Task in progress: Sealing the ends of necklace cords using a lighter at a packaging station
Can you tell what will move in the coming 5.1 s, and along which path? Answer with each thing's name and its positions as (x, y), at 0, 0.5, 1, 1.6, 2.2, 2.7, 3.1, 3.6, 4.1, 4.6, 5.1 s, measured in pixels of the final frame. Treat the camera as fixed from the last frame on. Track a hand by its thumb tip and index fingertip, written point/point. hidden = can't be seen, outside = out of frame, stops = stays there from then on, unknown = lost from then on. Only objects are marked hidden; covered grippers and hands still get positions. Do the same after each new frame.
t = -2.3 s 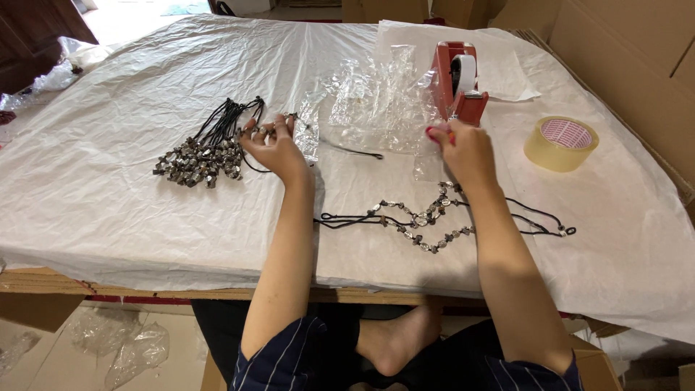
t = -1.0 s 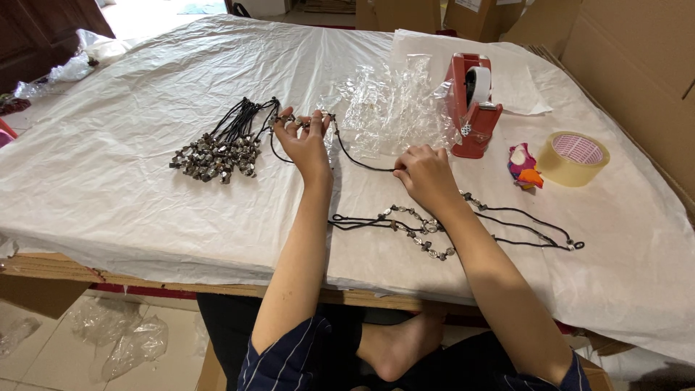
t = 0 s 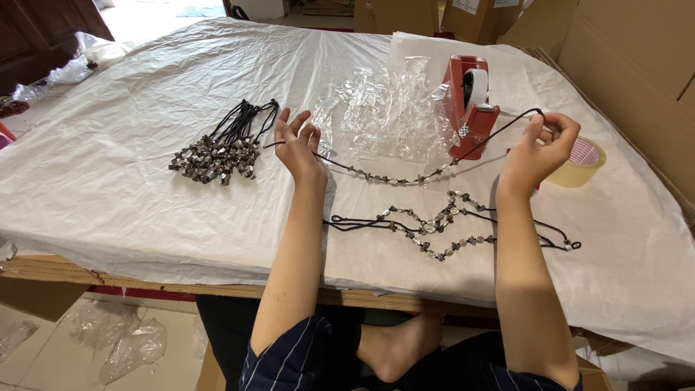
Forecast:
left hand: (281, 122)/(288, 110) (306, 107)/(324, 98) (361, 133)/(368, 129) (404, 152)/(405, 145) (400, 148)/(395, 141) (402, 152)/(404, 142) (402, 149)/(405, 138) (400, 147)/(401, 137) (401, 149)/(401, 140) (402, 147)/(398, 138) (399, 141)/(393, 135)
right hand: (541, 118)/(548, 118) (507, 112)/(512, 105) (425, 135)/(423, 130) (410, 145)/(408, 140) (401, 152)/(403, 138) (403, 150)/(405, 140) (400, 148)/(405, 140) (399, 149)/(404, 139) (396, 151)/(402, 143) (405, 146)/(407, 143) (398, 146)/(397, 142)

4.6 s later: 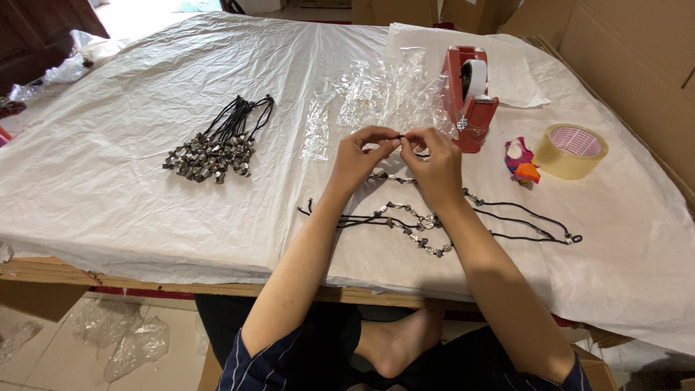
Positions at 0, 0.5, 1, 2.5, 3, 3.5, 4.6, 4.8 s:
left hand: (400, 141)/(396, 131) (397, 135)/(390, 129) (394, 133)/(389, 125) (400, 137)/(400, 129) (402, 140)/(401, 132) (403, 142)/(401, 134) (323, 98)/(324, 92) (296, 98)/(298, 92)
right hand: (403, 140)/(404, 137) (396, 140)/(394, 136) (401, 137)/(406, 134) (399, 140)/(399, 133) (403, 142)/(403, 137) (400, 142)/(403, 138) (395, 155)/(391, 145) (389, 180)/(391, 165)

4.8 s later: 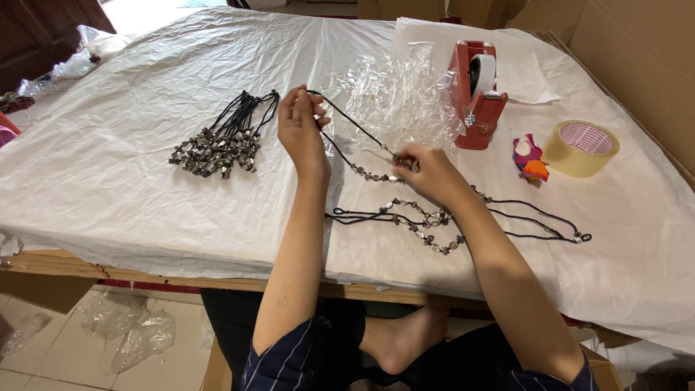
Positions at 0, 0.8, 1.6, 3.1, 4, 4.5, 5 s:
black cord necklace with metallic beads: (389, 174) (385, 131) (399, 116) (415, 139) (428, 124) (408, 113) (291, 138)
left hand: (300, 93)/(303, 88) (268, 99)/(270, 95) (283, 95)/(284, 91) (416, 148)/(407, 147) (404, 144)/(407, 129) (365, 124)/(368, 117) (295, 103)/(302, 90)
right hand: (393, 177)/(396, 162) (412, 149)/(418, 116) (440, 113)/(438, 107) (429, 122)/(427, 119) (465, 106)/(463, 101) (455, 106)/(456, 102) (310, 176)/(304, 174)

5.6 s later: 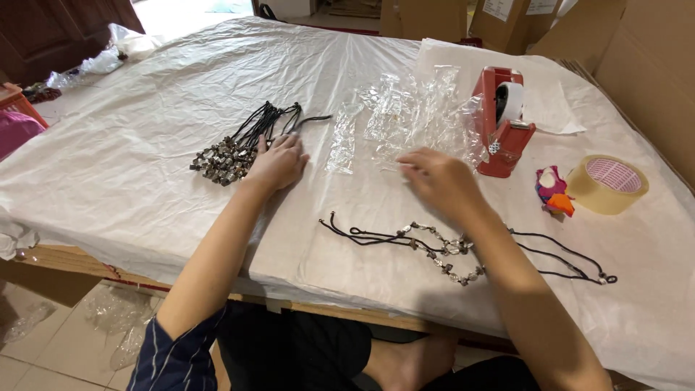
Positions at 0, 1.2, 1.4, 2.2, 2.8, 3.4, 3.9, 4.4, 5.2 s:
black cord necklace with metallic beads: (437, 234) (437, 234) (437, 234) (435, 164) (433, 178) (432, 166) (431, 166) (418, 176) (422, 172)
pink and orange patterned cloth: (554, 192) (554, 192) (554, 192) (554, 192) (559, 169) (563, 151) (473, 134) (443, 160) (456, 142)
left hand: (308, 157)/(304, 144) (381, 169)/(392, 154) (441, 236)/(448, 222) (407, 135)/(412, 128) (412, 174)/(415, 165) (418, 150)/(420, 146) (420, 142)/(425, 133) (428, 155)/(432, 143) (423, 153)/(433, 128)
right hand: (404, 174)/(398, 167) (508, 148)/(497, 141) (506, 152)/(495, 146) (433, 206)/(431, 197) (520, 143)/(524, 146) (566, 146)/(574, 134) (469, 149)/(491, 108) (443, 160)/(456, 141) (463, 142)/(476, 119)

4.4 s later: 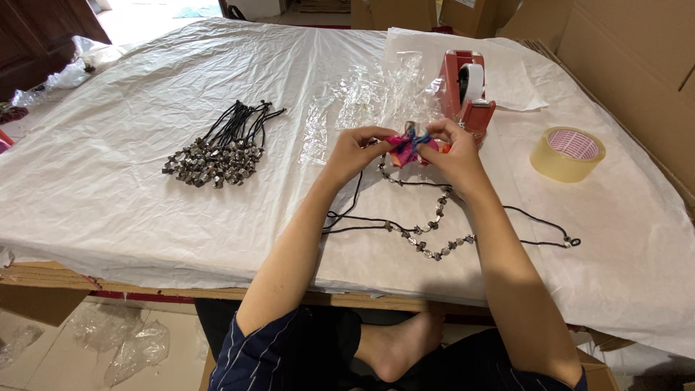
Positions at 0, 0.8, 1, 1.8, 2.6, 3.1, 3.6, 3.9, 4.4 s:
black cord necklace with metallic beads: (383, 165) (387, 161) (385, 167) (388, 166) (406, 140) (401, 144) (390, 165) (397, 169) (399, 170)
pink and orange patterned cloth: (413, 148) (424, 128) (412, 141) (397, 152) (431, 144) (432, 138) (397, 145) (398, 150) (399, 143)
left hand: (398, 144)/(401, 132) (394, 143)/(401, 116) (402, 142)/(403, 119) (379, 138)/(386, 107) (390, 148)/(390, 142) (373, 130)/(379, 117) (385, 145)/(388, 129) (387, 142)/(387, 136) (389, 133)/(387, 129)
right hand: (414, 148)/(425, 128) (432, 129)/(442, 105) (420, 136)/(418, 116) (397, 141)/(390, 135) (415, 137)/(417, 136) (437, 128)/(429, 124) (388, 153)/(387, 129) (389, 148)/(394, 150) (391, 138)/(393, 128)

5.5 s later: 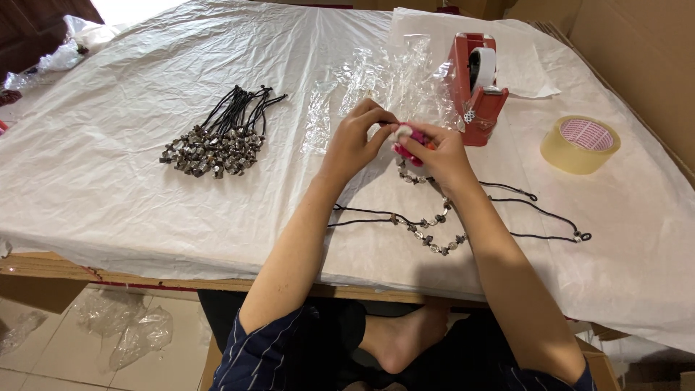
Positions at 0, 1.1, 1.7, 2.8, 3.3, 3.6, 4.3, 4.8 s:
black cord necklace with metallic beads: (403, 163) (403, 140) (392, 107) (399, 124) (412, 139) (395, 117) (414, 138) (394, 121)
pink and orange patterned cloth: (410, 143) (417, 147) (396, 124) (416, 125) (441, 107) (414, 128) (427, 123) (410, 129)
left hand: (398, 127)/(395, 123) (401, 137)/(396, 139) (388, 100)/(388, 101) (401, 136)/(396, 123) (388, 119)/(385, 114) (397, 122)/(402, 107) (391, 119)/(395, 112) (393, 116)/(394, 111)
right hand: (396, 139)/(402, 123) (404, 153)/(402, 144) (394, 126)/(393, 115) (407, 126)/(405, 122) (436, 102)/(432, 93) (402, 130)/(398, 116) (421, 119)/(415, 99) (397, 123)/(395, 101)

